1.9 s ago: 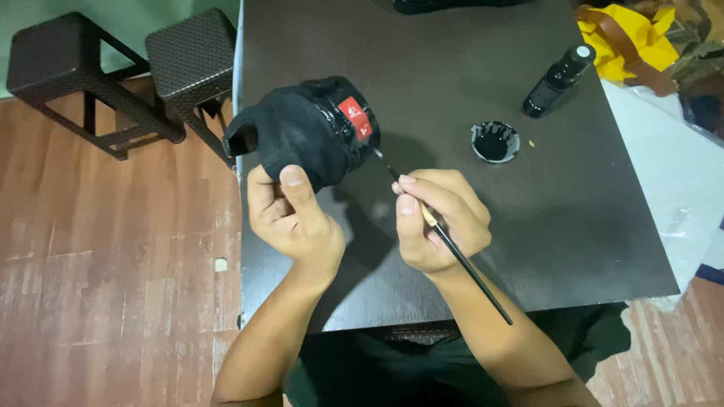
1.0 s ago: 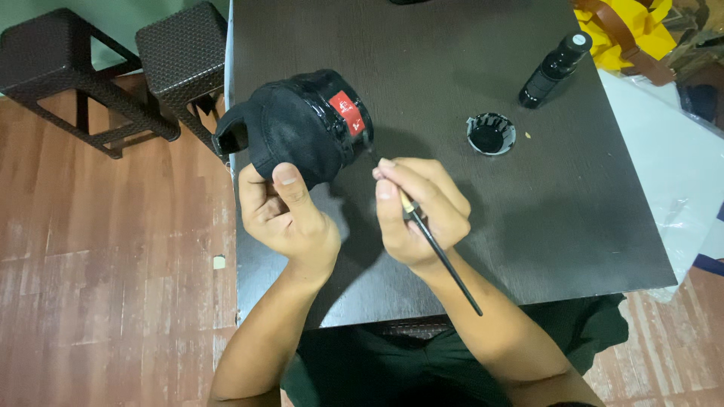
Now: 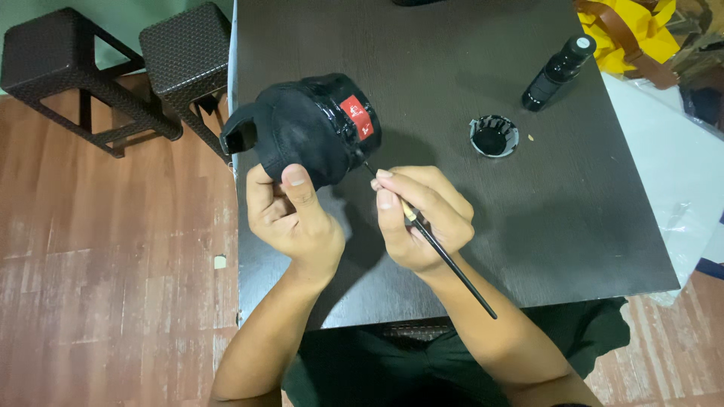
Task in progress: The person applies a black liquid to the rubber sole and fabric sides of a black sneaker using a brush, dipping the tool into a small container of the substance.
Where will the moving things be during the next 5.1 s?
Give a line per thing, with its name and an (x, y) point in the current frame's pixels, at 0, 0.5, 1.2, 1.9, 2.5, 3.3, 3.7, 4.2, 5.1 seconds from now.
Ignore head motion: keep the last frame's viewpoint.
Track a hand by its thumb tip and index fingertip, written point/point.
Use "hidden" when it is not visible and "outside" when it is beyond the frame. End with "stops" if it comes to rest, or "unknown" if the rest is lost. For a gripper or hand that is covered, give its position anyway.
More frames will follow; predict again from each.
left hand: (287, 165)/(297, 168) (292, 167)/(302, 172) (300, 166)/(306, 168) (299, 167)/(307, 169) (281, 166)/(291, 169) (280, 169)/(290, 172) (280, 169)/(289, 171) (274, 168)/(285, 170) (267, 169)/(280, 172)
right hand: (382, 187)/(376, 177) (382, 189)/(377, 181) (383, 186)/(376, 177) (387, 184)/(384, 177) (380, 186)/(375, 177) (371, 194)/(365, 189) (370, 194)/(364, 190) (378, 198)/(372, 193) (388, 186)/(382, 178)

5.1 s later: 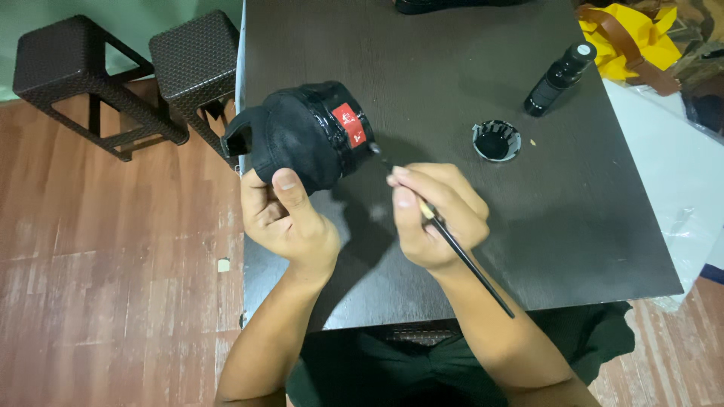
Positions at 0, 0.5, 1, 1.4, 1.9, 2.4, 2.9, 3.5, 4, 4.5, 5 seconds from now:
black low-top sneaker: (299, 136) (294, 134) (287, 133) (283, 131) (290, 168) (349, 214) (349, 198) (341, 196) (357, 145) (351, 144) (341, 144)
thin black paintbrush: (442, 231) (432, 235) (423, 233) (419, 223) (568, 144) (608, 147) (591, 159) (583, 136) (571, 152) (547, 127) (568, 126)
left hand: (277, 168)/(289, 171) (263, 168)/(281, 178) (257, 170)/(278, 180) (251, 166)/(274, 176) (276, 101)/(249, 103) (435, 126)/(395, 154) (279, 268)/(208, 233) (297, 252)/(317, 238) (303, 207)/(301, 153) (322, 190)/(303, 168) (317, 190)/(301, 174)
right hand: (394, 186)/(389, 178) (382, 188)/(371, 184) (371, 188)/(358, 186) (369, 185)/(354, 184) (545, 111)/(522, 108) (565, 128)/(544, 124) (542, 131)/(525, 126) (527, 129)/(517, 130) (534, 138)/(518, 136) (510, 135)/(504, 147) (519, 122)/(510, 132)

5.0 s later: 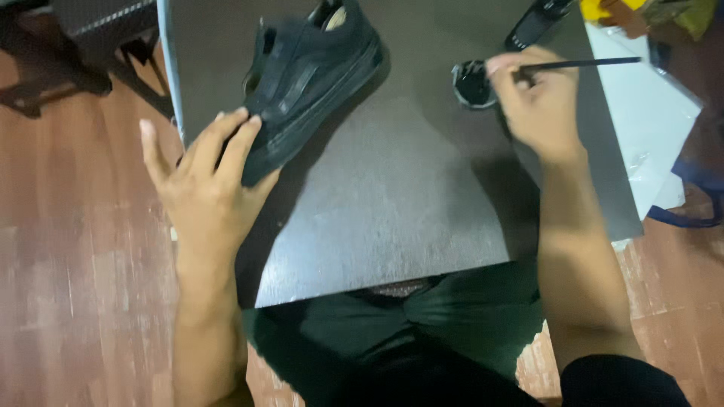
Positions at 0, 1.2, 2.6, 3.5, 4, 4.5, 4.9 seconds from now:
black low-top sneaker: (303, 86) (288, 85) (296, 87) (298, 83) (301, 86) (296, 78) (311, 78)
thin black paintbrush: (557, 64) (380, 159) (372, 178) (351, 191) (399, 153) (568, 50) (544, 68)
left hand: (277, 145)/(255, 125) (269, 151)/(233, 124) (276, 141)/(239, 123) stops
right hand: (504, 60)/(493, 72) (334, 146)/(324, 136) (329, 153)/(319, 135) (308, 180)/(292, 167) (359, 128)/(350, 116) (512, 60)/(504, 67) (506, 68)/(497, 75)

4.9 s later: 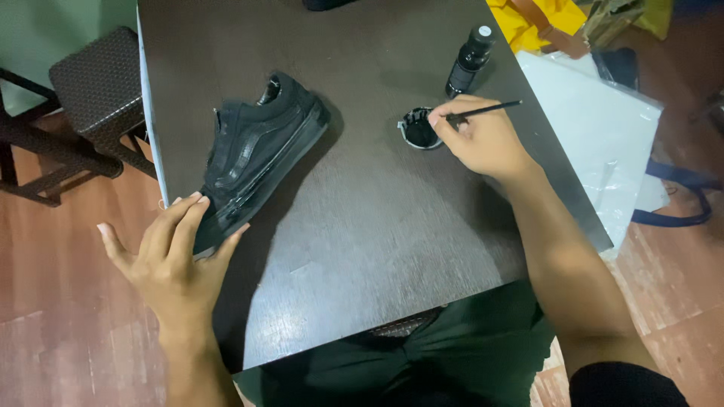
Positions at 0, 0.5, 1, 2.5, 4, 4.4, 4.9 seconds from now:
black low-top sneaker: (258, 158) (256, 160) (242, 165) (250, 157) stops
thin black paintbrush: (469, 113) (479, 117) (344, 211) (307, 244) (341, 192) (329, 227) (314, 248)
left hand: (246, 220)/(204, 205) (243, 220)/(204, 206) (234, 233)/(201, 205) (239, 225)/(207, 203) stops
right hand: (436, 118)/(431, 124) (435, 117)/(433, 120) (295, 195)/(291, 188) (258, 229)/(246, 225) (300, 177)/(292, 173) (282, 208)/(271, 203) (265, 235)/(253, 233)

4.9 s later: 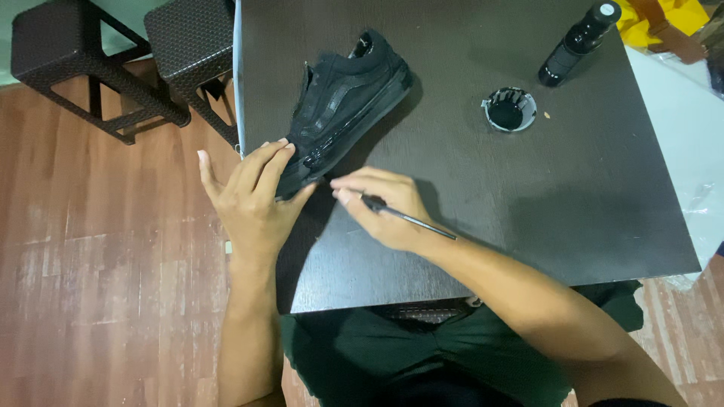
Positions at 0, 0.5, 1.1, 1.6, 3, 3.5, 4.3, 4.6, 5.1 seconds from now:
black low-top sneaker: (342, 110) (341, 110) (341, 111) (349, 137) (402, 247) (407, 232) stops
thin black paintbrush: (387, 209) (405, 192) (434, 157) (566, 128) (639, 132) (478, 338) (498, 318) (457, 356) (481, 351)
left hand: (311, 177)/(292, 147) (311, 178)/(292, 146) (311, 177)/(291, 147) (324, 210)/(307, 182) (372, 316)/(345, 292) (367, 307)/(339, 283) (374, 311)/(341, 290) stops
right hand: (342, 187)/(331, 183) (361, 165)/(352, 160) (396, 126)/(390, 116) (530, 89)/(521, 78) (584, 113)/(568, 113) (441, 316)/(441, 307) (457, 285)/(454, 279) (418, 328)/(408, 318) (431, 321)/(419, 311)

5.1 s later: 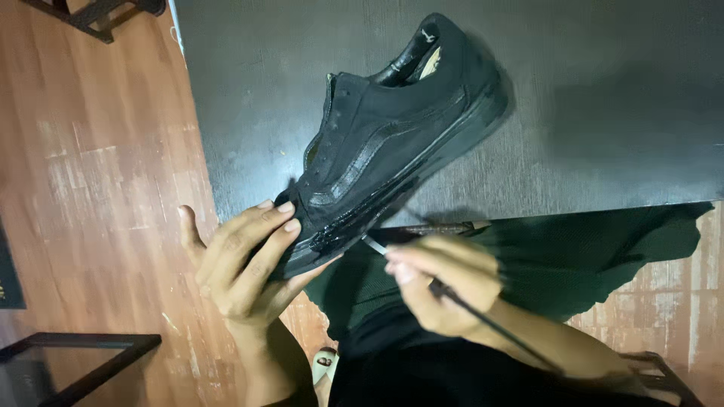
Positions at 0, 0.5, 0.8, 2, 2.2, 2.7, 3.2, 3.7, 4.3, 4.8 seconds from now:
black low-top sneaker: (385, 147) (383, 148) (384, 146) (380, 150) (376, 146) (380, 152) (381, 152) (382, 154) (381, 157) (376, 168)
thin black paintbrush: (462, 303) (467, 299) (484, 286) (450, 302) (429, 327) (476, 313) (533, 257) (550, 248) (567, 222) outside
right hand: (403, 265)/(390, 252) (404, 255)/(394, 245) (415, 241)/(405, 230) (398, 254)/(388, 248) (373, 272)/(363, 265) (399, 247)/(392, 239) (481, 190)/(467, 182) (495, 179)/(483, 173) (517, 163)/(500, 161) outside

